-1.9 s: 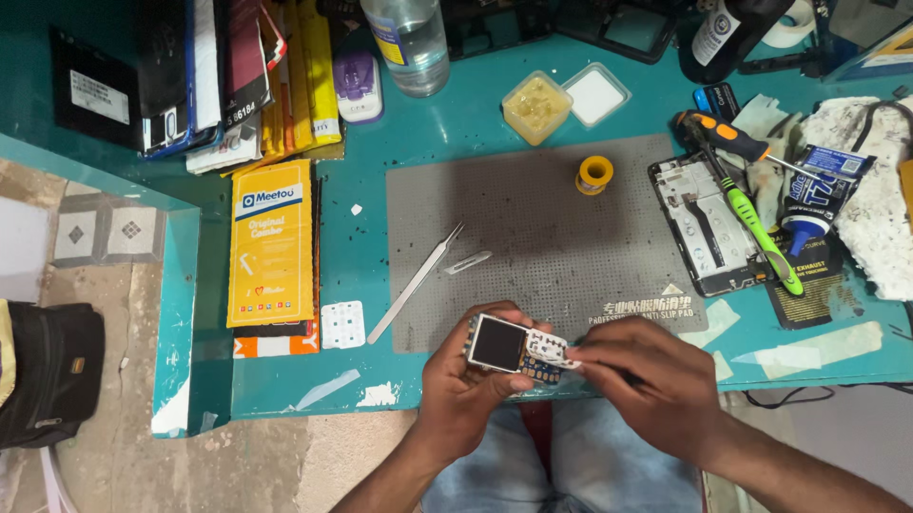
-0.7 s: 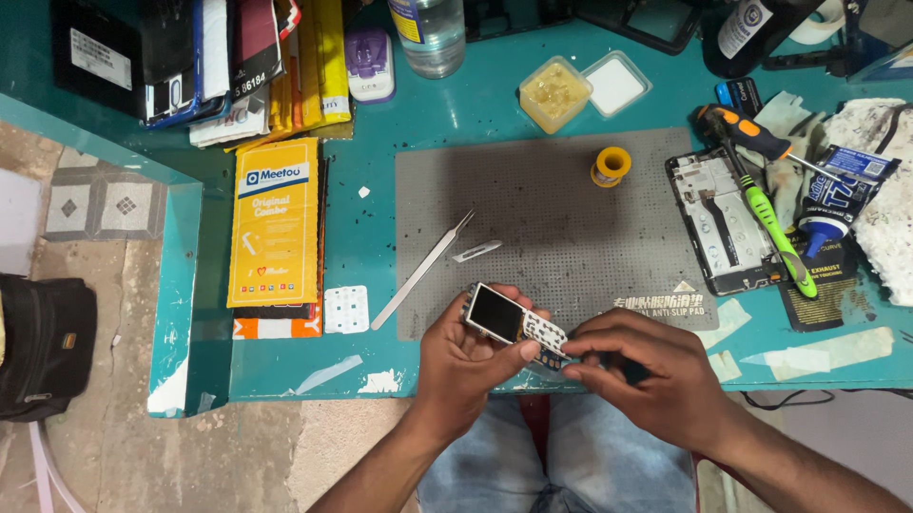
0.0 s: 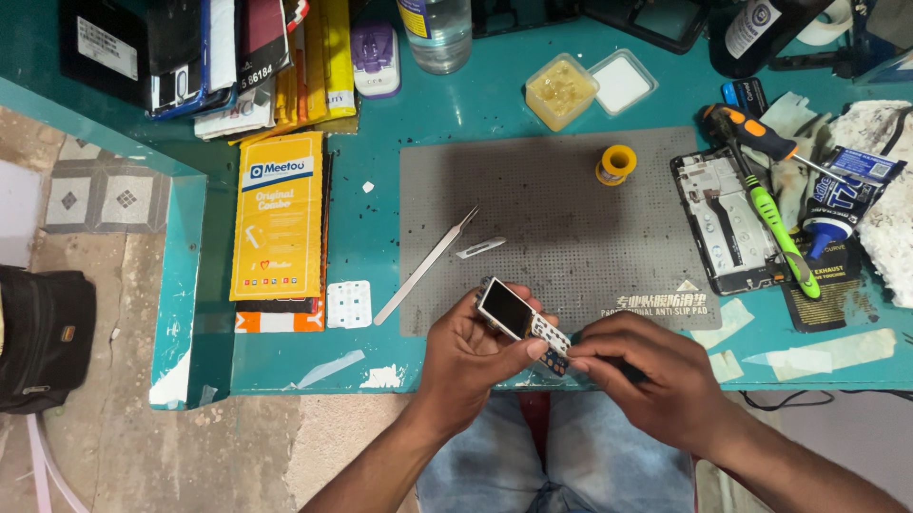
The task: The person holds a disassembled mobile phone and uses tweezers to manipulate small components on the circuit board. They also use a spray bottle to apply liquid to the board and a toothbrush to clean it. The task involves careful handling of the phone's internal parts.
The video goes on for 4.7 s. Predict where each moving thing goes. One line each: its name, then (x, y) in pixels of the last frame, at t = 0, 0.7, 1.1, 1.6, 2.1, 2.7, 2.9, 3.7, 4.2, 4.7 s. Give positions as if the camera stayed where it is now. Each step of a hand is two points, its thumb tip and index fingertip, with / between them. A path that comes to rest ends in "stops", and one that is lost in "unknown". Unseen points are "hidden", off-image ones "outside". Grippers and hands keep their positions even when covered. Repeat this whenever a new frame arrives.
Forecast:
phone circuit board with screen: (522, 323) (532, 326) (537, 331) (540, 333) (542, 333) (541, 349) (552, 359) (559, 365) (555, 359) (557, 357)
white keypad dome sticker sheet: (551, 335) (562, 349) (564, 355) (569, 359) (575, 357) (563, 345) (571, 356) (579, 355) (589, 348) (598, 331)
left hand: (537, 346)/(525, 297) (538, 347)/(546, 311) (536, 350)/(549, 305) (534, 350)/(553, 307) (539, 350)/(559, 304) (562, 376)/(549, 305) (574, 395)/(568, 330) (579, 403)/(576, 338) (571, 399)/(564, 335) (576, 395)/(560, 333)
right hand: (580, 366)/(579, 349) (584, 375)/(587, 364) (587, 376)/(583, 372) (589, 381)/(591, 380) (600, 376)/(595, 378) (575, 394)/(582, 352) (573, 397)/(582, 363) (591, 369)/(603, 356) (610, 352)/(612, 342) (621, 330)/(621, 324)

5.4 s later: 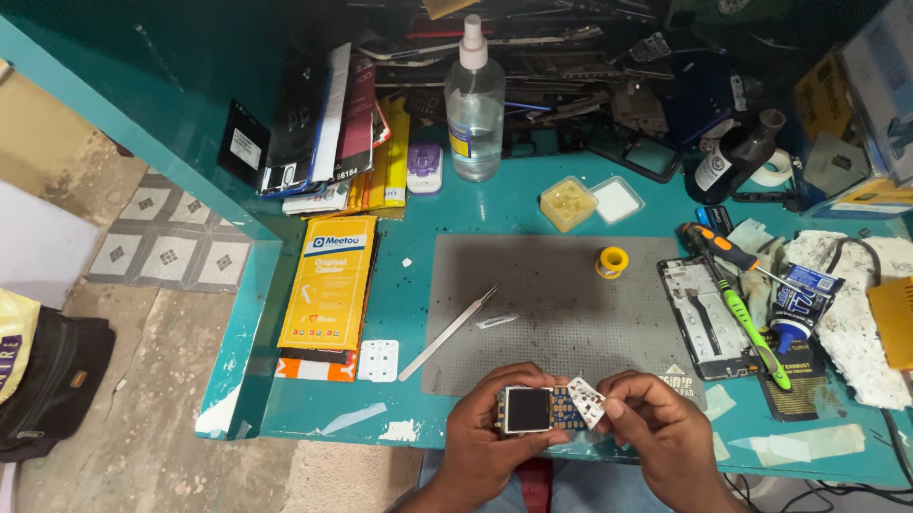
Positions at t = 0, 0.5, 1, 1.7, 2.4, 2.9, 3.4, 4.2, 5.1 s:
phone circuit board with screen: (542, 409) (536, 404) (530, 401) (531, 409) (560, 429) (536, 407) (519, 389) (513, 381) (524, 512)
white keypad dome sticker sheet: (586, 402) (590, 397) (592, 385) (586, 399) (581, 421) (590, 411) (592, 397) (593, 397) (433, 318)
left hand: (561, 441)/(543, 387) (556, 437)/(536, 379) (546, 429)/(529, 375) (552, 442)/(531, 389) (570, 459)/(570, 402) (553, 439)/(542, 380) (536, 416)/(519, 361) (525, 407)/(510, 352) outside
right hand: (614, 407)/(611, 405) (619, 396)/(612, 392) (620, 385)/(616, 384) (621, 403)/(609, 401) (593, 425)/(589, 420) (608, 412)/(602, 416) (619, 398)/(609, 406) (624, 397)/(611, 406) (469, 335)/(470, 320)

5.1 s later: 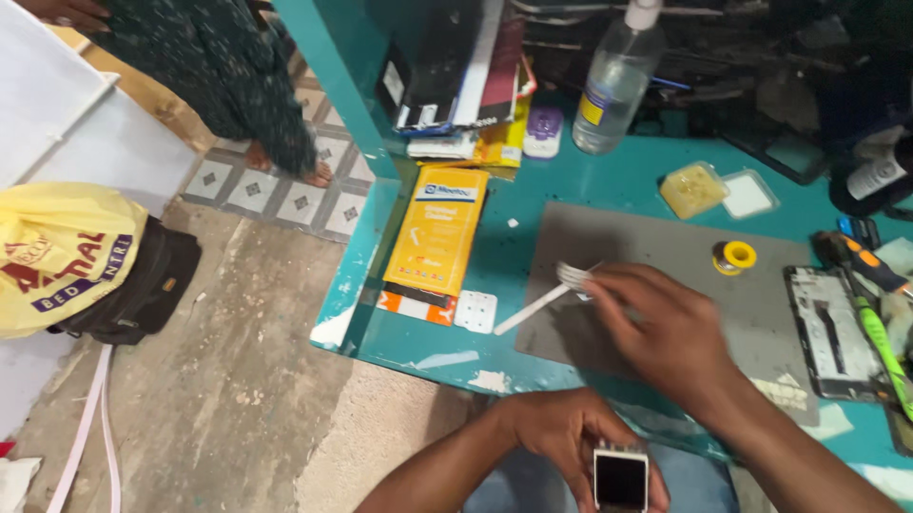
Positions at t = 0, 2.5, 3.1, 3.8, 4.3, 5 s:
phone circuit board with screen: (621, 482) hidden (582, 505) (595, 511) (625, 424) (630, 413)
white keypad dome sticker sheet: (575, 278) (415, 353) stops
right hand: (600, 302)/(604, 288) (438, 396)/(428, 362) (458, 380)/(426, 372) (475, 348)/(439, 341) (745, 356)/(744, 336) (805, 450)/(817, 417)

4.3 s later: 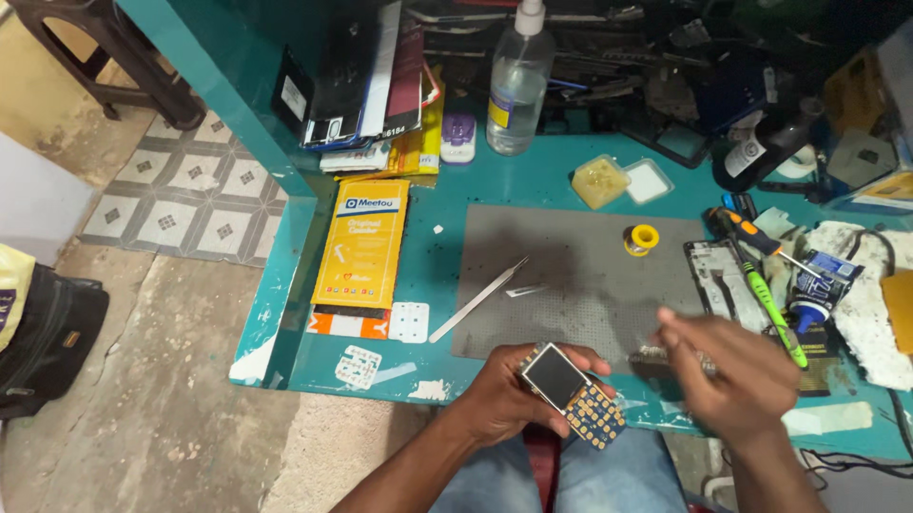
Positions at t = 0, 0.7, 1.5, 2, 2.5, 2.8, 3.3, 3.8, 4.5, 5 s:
phone circuit board with screen: (572, 395) (575, 384) (583, 358) (596, 366) (595, 362) (576, 355) (472, 304) (492, 300) (531, 315) (531, 315)
small scalpel blade: (524, 291) (524, 291) (524, 291) (524, 291) (524, 291) (524, 291) (520, 296) (559, 354) (581, 357) (584, 358)
left hand: (567, 429)/(587, 366) (569, 415)/(589, 354) (581, 391)/(590, 332) (599, 393)/(604, 338) (593, 393)/(600, 337) (576, 377)/(582, 323) (470, 315)/(465, 277) (490, 313)/(490, 272) (532, 332)/(534, 285) (531, 333)/(535, 287)
right hand: (668, 313)/(664, 295) (725, 390)/(731, 359) (640, 416)/(661, 375) (618, 418)/(641, 364) (621, 420)/(639, 363) (639, 352)/(640, 323) (536, 312)/(532, 290) (569, 396)/(566, 362) (597, 365)/(593, 342) (606, 367)/(602, 353)

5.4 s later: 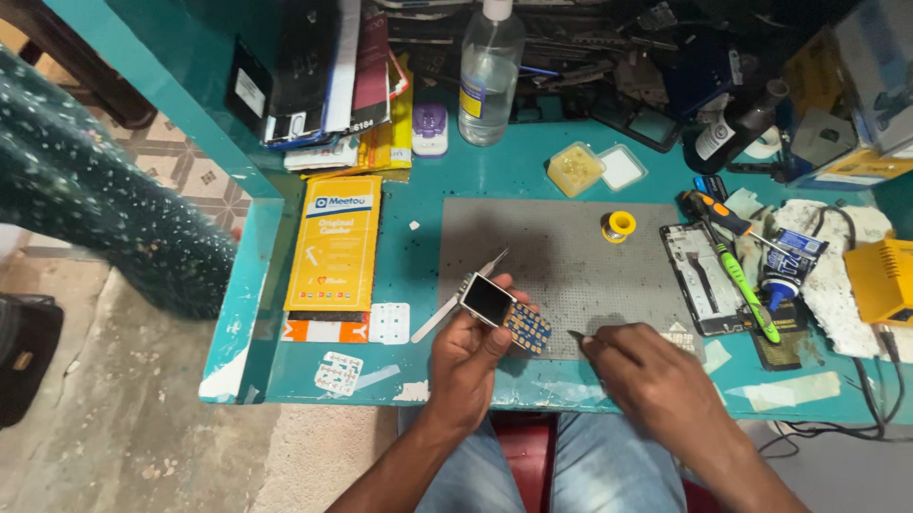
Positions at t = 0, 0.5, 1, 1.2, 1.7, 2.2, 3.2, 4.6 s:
phone circuit board with screen: (505, 312) (510, 306) (511, 306) (514, 307) (514, 306) (507, 306) (513, 306) (521, 347)
small scalpel blade: (576, 336) (588, 357) (611, 366) (620, 361) (625, 360) (905, 317) hidden hidden
metal tweezers: (455, 301) (455, 301) (455, 301) (455, 301) (455, 301) (455, 301) (455, 301) (577, 299)
left hand: (505, 331)/(505, 283) (515, 324)/(509, 281) (518, 322)/(511, 281) (520, 323)/(514, 282) (518, 322)/(510, 282) (510, 321)/(505, 282) (516, 323)/(510, 283) (510, 363)/(544, 317)
right hand: (608, 379)/(590, 345) (616, 416)/(596, 366) (636, 396)/(626, 366) (643, 370)/(638, 352) (660, 380)/(636, 355) outside (863, 302)/(867, 302) (621, 334)/(624, 317)

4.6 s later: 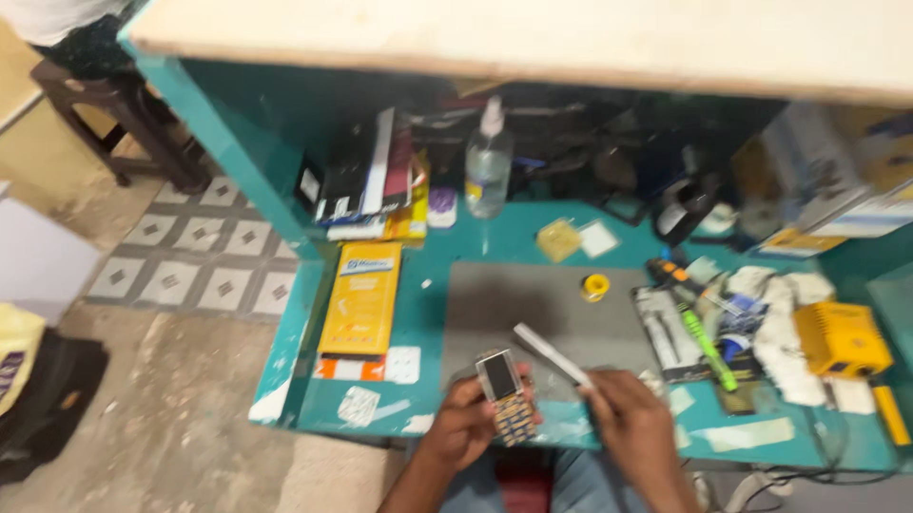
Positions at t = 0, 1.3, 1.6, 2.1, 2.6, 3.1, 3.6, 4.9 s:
phone circuit board with screen: (506, 395) (475, 376) (471, 379) (508, 401) (522, 420) (525, 481) (542, 501) (536, 503)
clear spray bottle: (488, 167) (473, 167) (546, 231) (671, 481) outside outside outside outside
left hand: (496, 407)/(526, 370) (465, 386)/(487, 348) (458, 390)/(478, 350) (504, 424)/(506, 369) (517, 456)/(524, 379) outside/(504, 440) outside/(509, 497) outside/(501, 477)
right hand: (589, 386)/(592, 372) (454, 167)/(449, 143) (516, 240)/(565, 173) (733, 478)/(660, 360) outside/(627, 413) (648, 486)/(628, 483) outside/(611, 502) outside/(629, 510)

